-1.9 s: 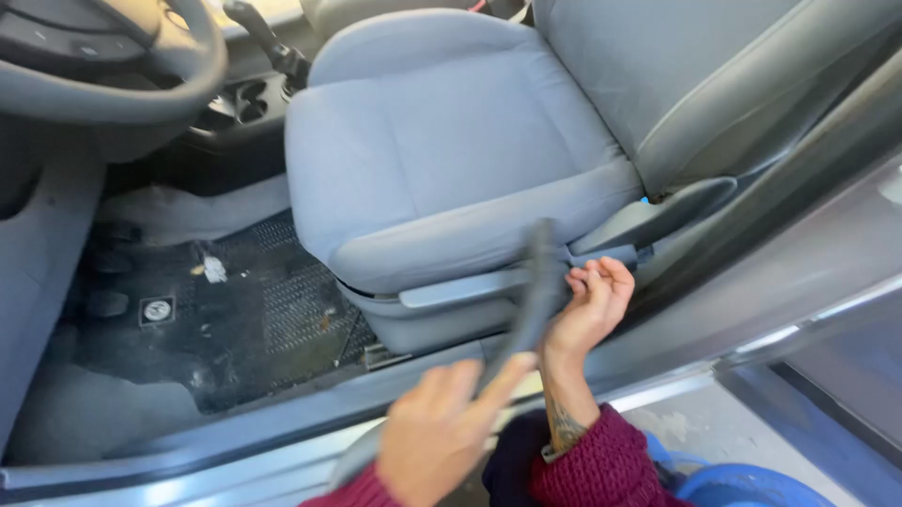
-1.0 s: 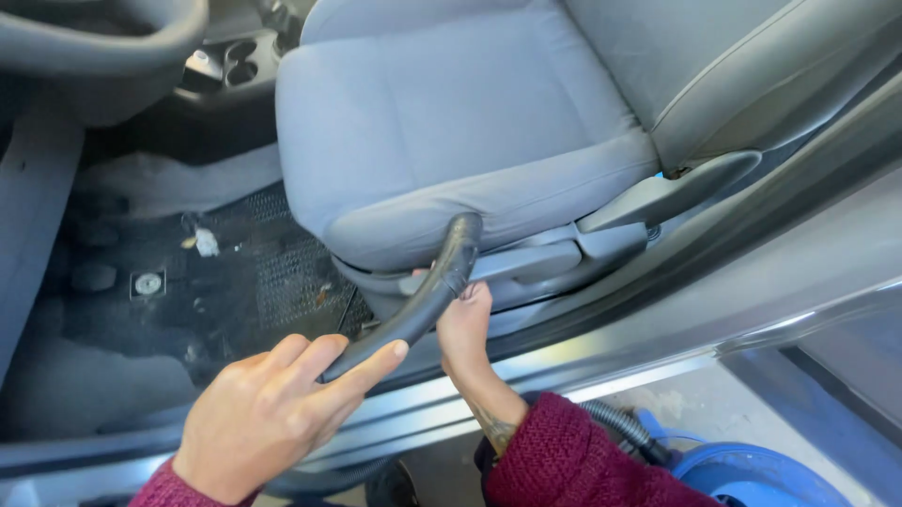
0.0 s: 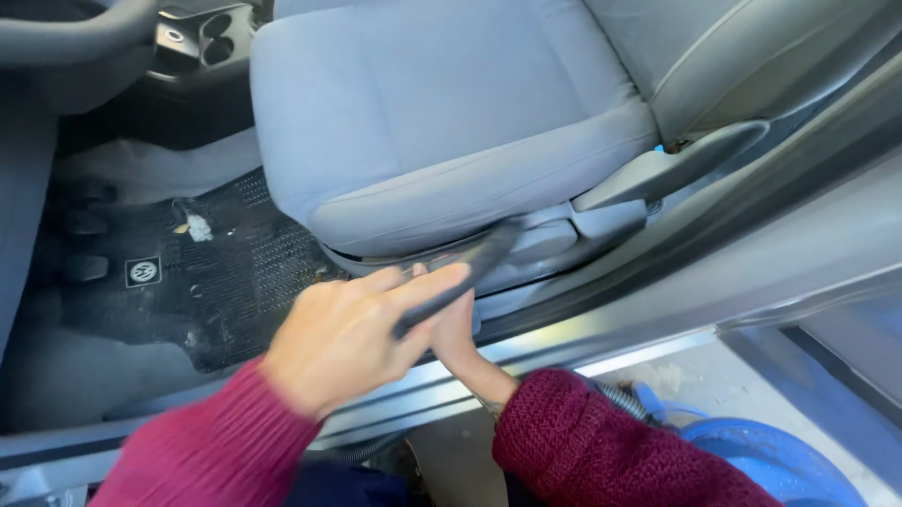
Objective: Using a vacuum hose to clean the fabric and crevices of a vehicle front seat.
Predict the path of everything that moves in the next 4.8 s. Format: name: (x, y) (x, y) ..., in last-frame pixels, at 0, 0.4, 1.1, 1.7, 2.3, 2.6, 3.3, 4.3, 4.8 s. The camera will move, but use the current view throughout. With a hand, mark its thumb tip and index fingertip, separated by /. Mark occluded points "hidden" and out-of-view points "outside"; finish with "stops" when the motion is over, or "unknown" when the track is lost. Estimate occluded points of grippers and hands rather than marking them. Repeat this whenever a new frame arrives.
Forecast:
vacuum hose with black curved nozzle: (427, 308) (433, 310) (318, 323) (343, 337) (340, 337) (312, 357) (347, 356) (386, 335) (273, 370)
gray seat adjustment lever: (510, 249) (516, 242) (480, 258) (476, 256) (466, 263) (466, 263) hidden hidden hidden
left hand: (422, 333)/(451, 265) (442, 326)/(464, 266) (307, 350)/(335, 282) (272, 374)/(334, 345) (270, 368)/(328, 343) (258, 414)/(305, 385) (300, 413)/(341, 375) (348, 367)/(394, 340) (238, 395)/(261, 379)
right hand: (416, 270)/(427, 280) (414, 266)/(425, 279) (419, 275)/(431, 262) (435, 267)/(438, 253) (419, 318)/(415, 334) (405, 272)/(352, 202) (423, 252)/(401, 235) (399, 245)/(382, 235) (405, 247)/(395, 237)

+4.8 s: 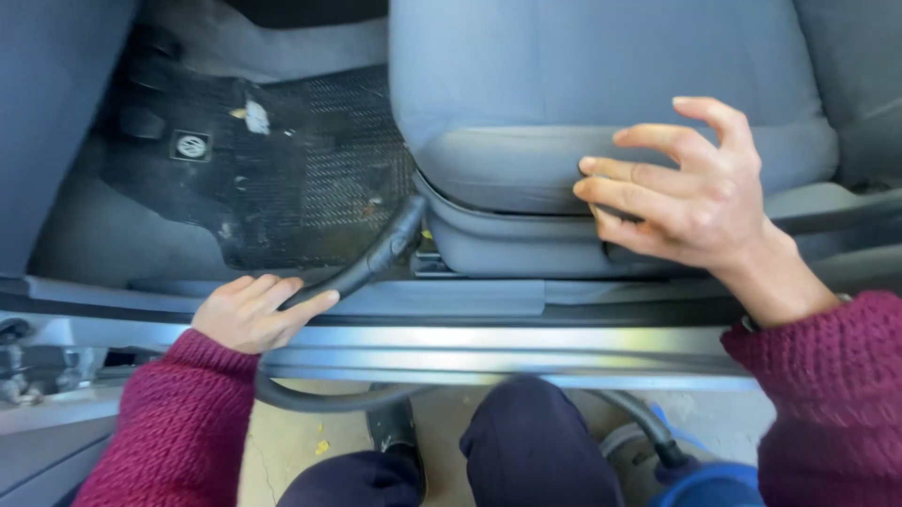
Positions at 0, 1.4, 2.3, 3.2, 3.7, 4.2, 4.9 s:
vacuum hose with black curved nozzle: (350, 277) (390, 279) (465, 275) (381, 265) (452, 277) (397, 241) (390, 243)
gray seat adjustment lever: hidden (611, 185) (614, 189) (620, 194) (634, 240) stops
left hand: (305, 288)/(338, 282) (348, 296)/(403, 291) (374, 275)/(443, 283) (312, 264)/(370, 269) (469, 303)/(478, 221) (458, 240)/(480, 191) (450, 248)/(477, 195)
right hand: (591, 197)/(588, 182) (586, 195)/(578, 182) (590, 199)/(584, 184) (567, 222)/(555, 209) (485, 252)/(476, 237) (507, 259)/(486, 241) (500, 269)/(491, 247)

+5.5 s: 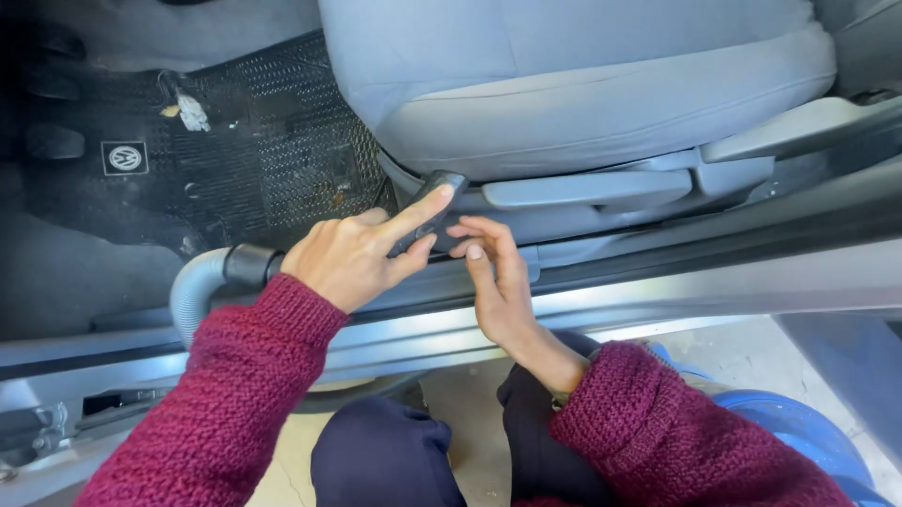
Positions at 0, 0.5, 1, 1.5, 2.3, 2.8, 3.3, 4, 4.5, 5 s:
vacuum hose with black curved nozzle: (359, 253) (393, 249) (445, 264) (671, 238) (519, 268) (590, 259) (556, 276) (503, 244) (463, 227) (433, 188)
left hand: (429, 250)/(448, 184) (461, 240)/(475, 171) (515, 241)/(528, 164) (734, 210)/(789, 151) (605, 245)/(625, 166) (687, 223)/(695, 153) (612, 268)/(606, 191) (500, 252)/(494, 207) (498, 192)/(492, 162) (459, 155)/(456, 133)
right hand: (469, 247)/(464, 221) (478, 243)/(474, 218) (474, 257)/(472, 248) (485, 262)/(473, 245) (480, 275)/(482, 254) (496, 275)/(497, 250) (520, 303)/(512, 269) (478, 309)/(470, 278) (444, 261)/(473, 284) (519, 132)/(512, 140)

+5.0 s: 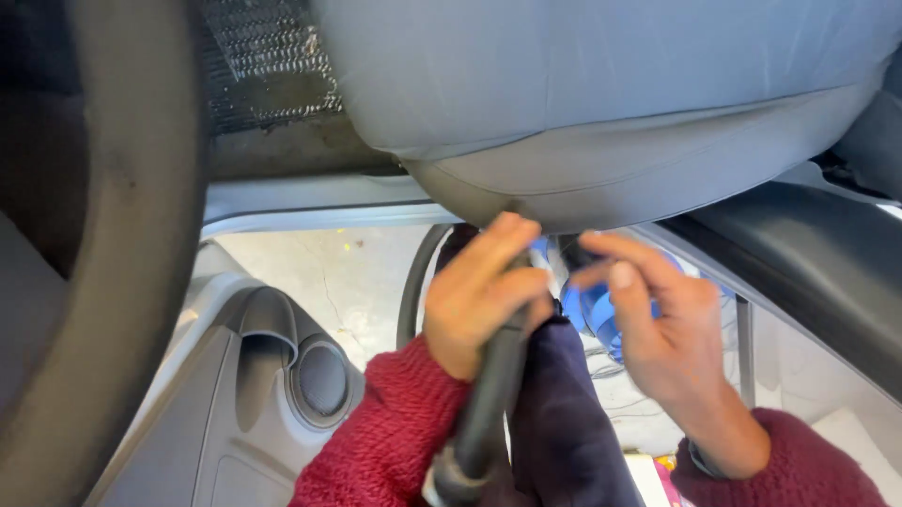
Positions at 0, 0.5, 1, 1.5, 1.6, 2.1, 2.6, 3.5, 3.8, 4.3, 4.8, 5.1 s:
vacuum hose with black curved nozzle: (496, 373) (410, 366) (377, 351) (353, 309) (360, 299) (516, 382) (487, 356) (501, 336) (510, 353) (547, 315) (735, 254) (825, 183)
left hand: (519, 276)/(522, 247) (428, 246)/(434, 219) (394, 225)/(389, 210) (385, 185)/(368, 186) (374, 181)/(357, 178) (546, 301)/(540, 299) (506, 259)/(497, 252) (523, 249)/(517, 249) (535, 234)/(545, 220) (591, 212)/(614, 197) (780, 179)/(823, 160) (884, 126)/outside
right hand: (605, 271)/(584, 241) (554, 255)/(546, 206) (545, 246)/(532, 205) (535, 241)/(528, 213) (532, 246)/(522, 212) (656, 260)/(669, 201) (681, 257)/(700, 215) (713, 253)/(724, 217) (728, 248)/(746, 214) (748, 280)/(796, 251) (821, 294)/(786, 287) (847, 264)/(793, 262)

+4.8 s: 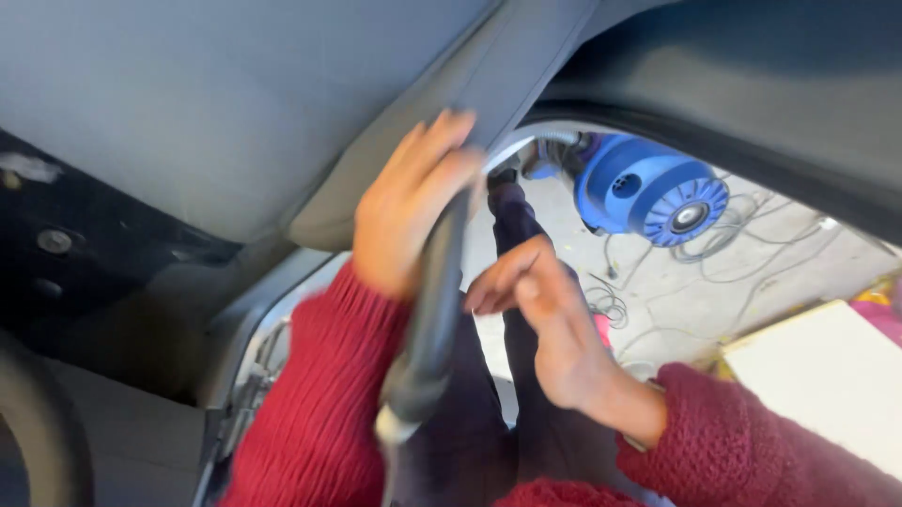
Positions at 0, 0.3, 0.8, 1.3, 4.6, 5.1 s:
vacuum hose with black curved nozzle: (438, 282) (493, 175) (508, 105) (565, 61) (501, 194) (497, 215)
left hand: (465, 187)/(470, 165) (532, 81)/(539, 63) (529, 8)/(527, 5) outside unknown
right hand: (532, 275)/(514, 276) (551, 232)/(526, 242) (509, 250)/(514, 190) (535, 164)/(614, 89) (557, 82)/(594, 68) (555, 93)/(594, 79)

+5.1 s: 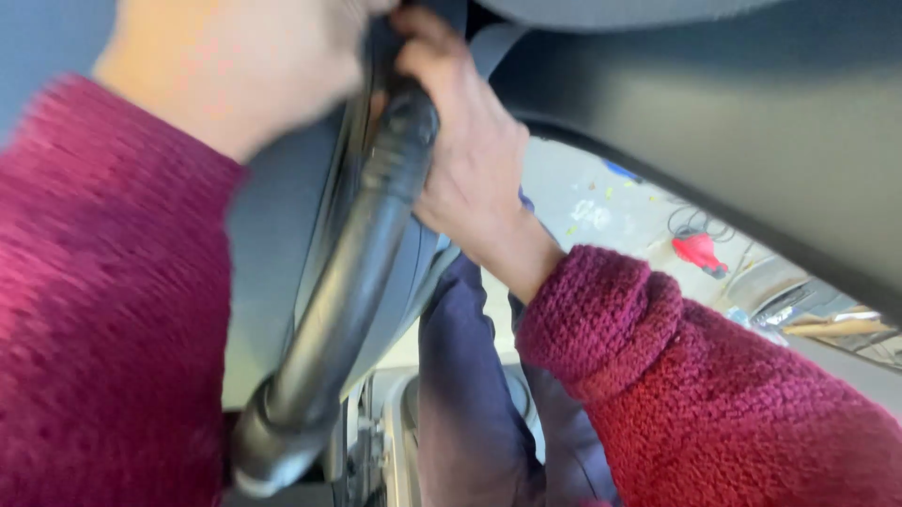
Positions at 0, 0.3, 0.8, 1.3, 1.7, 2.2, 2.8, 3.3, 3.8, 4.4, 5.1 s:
vacuum hose with black curved nozzle: (352, 268) (407, 243) (391, 259) (398, 242) (398, 197) (408, 194) outside (309, 131) (366, 91) (331, 245) (283, 184)
right hand: (386, 99)/(415, 69) (382, 93)/(410, 43) (365, 91)/(395, 43) (347, 51)/outside (361, 11)/outside (405, 56)/outside (421, 106)/(442, 70) (444, 111)/(447, 64) (492, 118)/(482, 49) (486, 107)/(481, 32) (479, 126)/(454, 46)

